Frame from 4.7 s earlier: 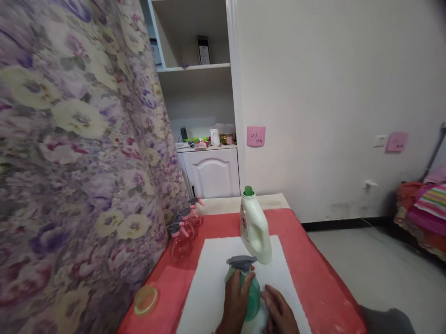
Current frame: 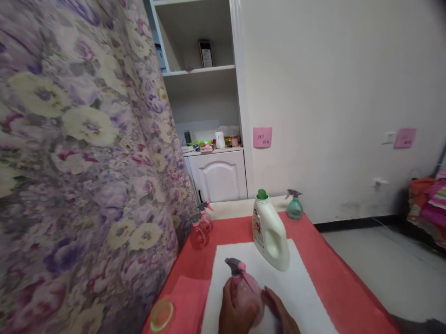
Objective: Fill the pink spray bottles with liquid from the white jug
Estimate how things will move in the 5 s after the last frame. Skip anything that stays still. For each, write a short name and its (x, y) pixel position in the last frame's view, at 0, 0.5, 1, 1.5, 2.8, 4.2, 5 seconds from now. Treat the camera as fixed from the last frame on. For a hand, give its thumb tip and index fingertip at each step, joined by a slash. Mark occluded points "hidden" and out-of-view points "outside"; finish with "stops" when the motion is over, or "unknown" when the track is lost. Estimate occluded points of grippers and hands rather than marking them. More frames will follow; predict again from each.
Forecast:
pink spray bottle: (247, 297) (270, 313) (273, 314) (270, 315) (273, 314) (274, 312) (279, 312)
pink and grey spray head: (236, 266) (252, 271) (257, 269) (256, 268) (253, 269) (256, 271) (253, 268)
left hand: (248, 302)/(236, 280) (258, 293)/(250, 276) (255, 276)/(257, 262) (257, 282)/(260, 275) (262, 279)/(263, 274) (268, 281)/(263, 274) (265, 275)/(263, 270)
right hand: (265, 332)/(265, 291) (268, 333)/(268, 290) (271, 320)/(262, 297) (275, 328)/(268, 295) (271, 328)/(269, 292) (270, 324)/(274, 288) outside/(275, 294)

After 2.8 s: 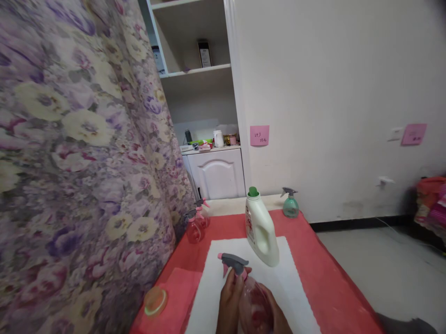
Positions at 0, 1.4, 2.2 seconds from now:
right hand: (253, 319)/(255, 286) (253, 316)/(261, 283) (275, 329)/(258, 288)

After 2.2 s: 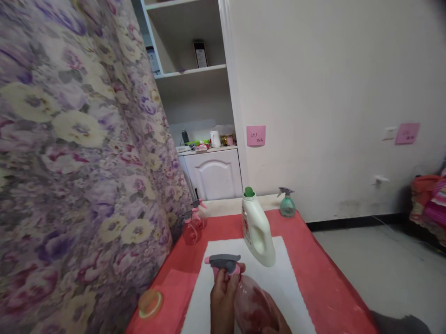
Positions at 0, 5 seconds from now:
pink spray bottle: (252, 306) (234, 286)
pink and grey spray head: (224, 263) (184, 262)
left hand: (238, 271)/(240, 266) (237, 299)/(234, 267)
right hand: (269, 331)/(253, 290) (268, 245)/(274, 238)

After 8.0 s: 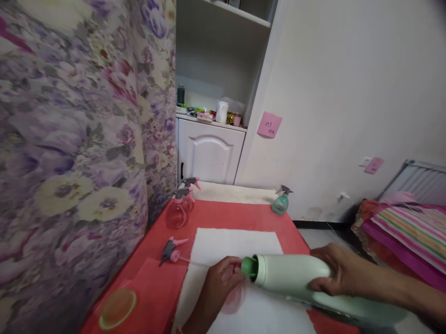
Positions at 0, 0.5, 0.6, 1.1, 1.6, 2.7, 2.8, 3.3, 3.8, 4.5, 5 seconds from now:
right hand: (313, 286)/(317, 281) (312, 284)/(318, 278) (313, 285)/(319, 278) (314, 284)/(320, 278) (315, 283)/(319, 276) (315, 280)/(323, 274) (314, 280)/(323, 274) (314, 281)/(323, 274) (315, 281)/(325, 274) stops

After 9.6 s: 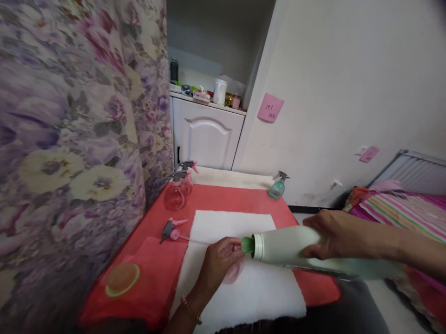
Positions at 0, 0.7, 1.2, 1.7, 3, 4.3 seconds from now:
white jug with green spout: (305, 250) (305, 249) (306, 250) (306, 250) (288, 239) (254, 206)
left hand: (244, 253)/(244, 245) (245, 252)/(245, 245) (245, 251)/(245, 244) (244, 252)/(245, 245) (239, 251)/(240, 242) (213, 241)/(221, 238)
right hand: (307, 252)/(316, 246) (307, 251)/(316, 245) (308, 252)/(317, 246) (308, 252)/(317, 246) (294, 223)/(302, 231) (249, 271)/(254, 253)

